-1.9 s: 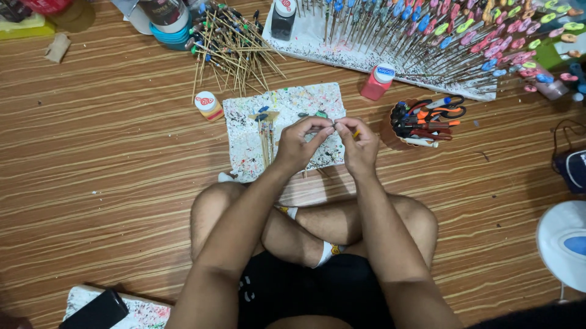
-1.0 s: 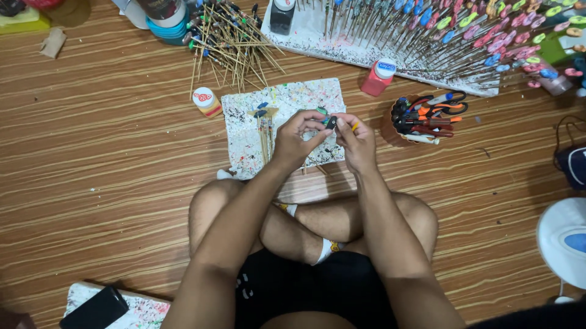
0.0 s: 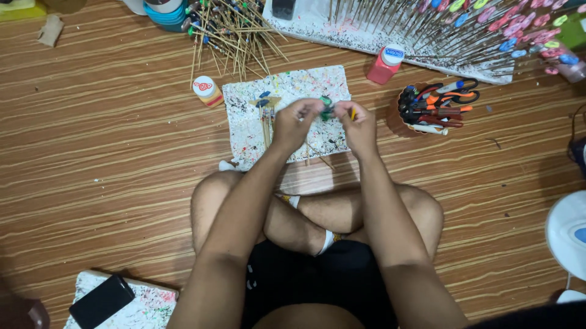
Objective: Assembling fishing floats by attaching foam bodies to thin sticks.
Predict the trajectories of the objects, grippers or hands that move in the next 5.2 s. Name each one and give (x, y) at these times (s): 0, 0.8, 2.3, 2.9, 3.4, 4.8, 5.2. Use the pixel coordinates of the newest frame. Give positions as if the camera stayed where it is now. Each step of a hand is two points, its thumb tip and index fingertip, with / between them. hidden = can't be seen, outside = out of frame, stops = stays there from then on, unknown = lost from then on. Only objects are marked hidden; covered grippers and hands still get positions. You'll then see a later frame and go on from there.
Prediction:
yellow craft knife: (353, 114) (315, 137) (338, 123) (331, 120) (311, 140) hidden (325, 113)
gray foam float body: (305, 103) (305, 103) (305, 103) (305, 103) (305, 103) (317, 110) (318, 113)
thin bamboo stick: (307, 151) (307, 151) (307, 151) (307, 151) (303, 137) (362, 81) (367, 79)
thin bamboo stick: (317, 154) (301, 143) (332, 129) (331, 155) hidden hidden hidden
left hand: (318, 110)/(320, 103) (284, 132)/(282, 126) (311, 106)/(312, 98) (309, 107)/(310, 93) (268, 106)/(268, 101) (324, 117)/(321, 102) (328, 120)/(324, 104)
right hand: (336, 108)/(335, 106) (307, 137)/(308, 130) (325, 120)/(325, 116) (319, 118)/(315, 117) (304, 147)/(310, 145) (335, 116)/(327, 107) (330, 116)/(329, 114)

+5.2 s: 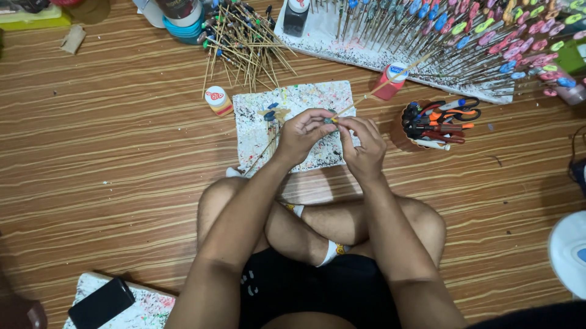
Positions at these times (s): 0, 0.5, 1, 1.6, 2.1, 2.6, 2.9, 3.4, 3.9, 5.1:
yellow craft knife: (335, 121) (339, 127) (342, 131) (339, 136) (327, 131) (335, 134) (337, 133) (339, 131) (342, 129) (339, 139)
thin bamboo stick: (379, 87) (383, 108) (386, 128) (377, 148) (367, 163) (357, 179) (376, 154) (377, 158) (363, 182) (366, 165)
left hand: (337, 127)/(334, 113) (334, 127)/(330, 111) (331, 128)/(332, 115) (327, 133)/(330, 122) (321, 137)/(329, 125) (331, 130)/(336, 123) (328, 129)/(331, 128) (333, 129)/(335, 117) (333, 135)/(335, 115) (334, 135)/(329, 126)
right hand: (339, 124)/(339, 122) (336, 127)/(335, 121) (337, 135)/(335, 127) (337, 138)/(336, 136) (334, 137)/(331, 139) (338, 142)/(334, 140) (335, 137)/(331, 140) (334, 132)/(341, 124) (341, 133)/(344, 125) (330, 135)/(331, 126)

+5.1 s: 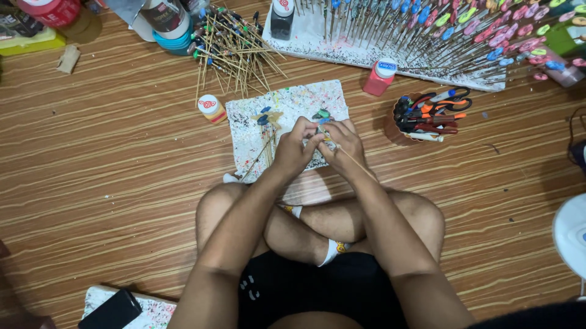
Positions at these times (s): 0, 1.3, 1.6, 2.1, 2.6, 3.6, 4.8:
yellow craft knife: (328, 140) (343, 131) (345, 134) (341, 134) (341, 131) (369, 126) (367, 125)
gray foam float body: (321, 132) (327, 137) (327, 140) (326, 141) (322, 131) (355, 124) (349, 127)
thin bamboo stick: (356, 164) (282, 112) (282, 115) (283, 120) (278, 140) (273, 165) (282, 168)
left hand: (323, 136)/(317, 128) (325, 144)/(325, 122) (328, 147)/(330, 135) (330, 151)/(328, 136) (313, 133)/(318, 122) (272, 122)/(266, 121) (291, 123)/(281, 117)
right hand: (319, 136)/(319, 127) (331, 137)/(317, 129) (330, 140)/(328, 137) (326, 142)/(326, 137) (327, 132)/(324, 129) (358, 126)/(361, 127) (349, 127)/(351, 125)

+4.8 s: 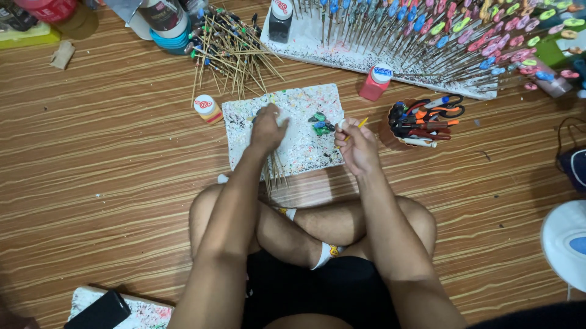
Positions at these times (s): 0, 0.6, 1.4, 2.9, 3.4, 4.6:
yellow craft knife: (362, 123) (339, 140) (345, 139) (349, 142) (348, 138) hidden
gray foam float body: (344, 124) (319, 135) stops
left hand: (288, 120)/(278, 115) (323, 142)/(318, 135) (316, 132)/(316, 125) (319, 135)/(318, 132) (322, 140)/(316, 126) (319, 134)/(317, 128)
right hand: (345, 125)/(346, 123) (321, 139)/(321, 132) (323, 135)/(320, 130) (321, 138)/(321, 124) (319, 139)/(324, 121) (319, 139)/(318, 130)

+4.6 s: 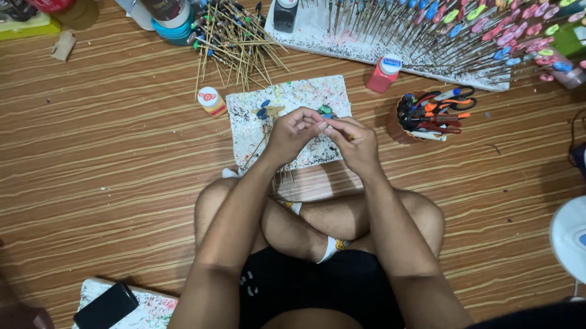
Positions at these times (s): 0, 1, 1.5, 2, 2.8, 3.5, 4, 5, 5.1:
yellow craft knife: hidden (353, 129) (353, 129) (350, 123) (352, 123) (353, 126) (350, 132) (336, 131) (337, 131)
left hand: (324, 125)/(322, 119) (325, 131)/(325, 121) (327, 133)/(326, 123) (324, 125)/(325, 118) (324, 122)/(326, 115) (330, 128)/(326, 117) (328, 128)/(326, 124) (321, 121)/(322, 107) (322, 122)/(322, 107)
right hand: (324, 130)/(323, 121) (332, 129)/(332, 124) (331, 130)/(333, 124) (336, 126)/(334, 123) (337, 123)/(337, 117) (337, 124)/(335, 116) (332, 127)/(331, 121) (330, 127)/(328, 111) (330, 126)/(328, 112)

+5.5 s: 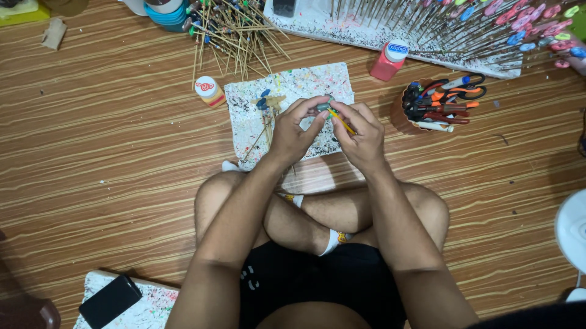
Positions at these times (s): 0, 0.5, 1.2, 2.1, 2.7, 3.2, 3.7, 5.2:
yellow craft knife: (342, 122) (345, 115) (349, 105) (356, 115) (354, 113) (355, 120) (353, 114) (357, 115)
gray foam float body: (323, 107) (325, 108) (331, 108) stops
left hand: (326, 113)/(327, 97) (329, 114)/(329, 100) (331, 116)/(331, 102) (332, 118)/(331, 104) (331, 119)/(332, 111) (329, 118)/(330, 109) (329, 114)/(330, 107) (325, 113)/(327, 104)
right hand: (335, 116)/(331, 102) (340, 117)/(331, 106) (351, 109)/(346, 96) (339, 114)/(339, 108) (342, 114)/(340, 110) (331, 122)/(334, 107) (337, 117)/(335, 109) (335, 120)/(339, 102)

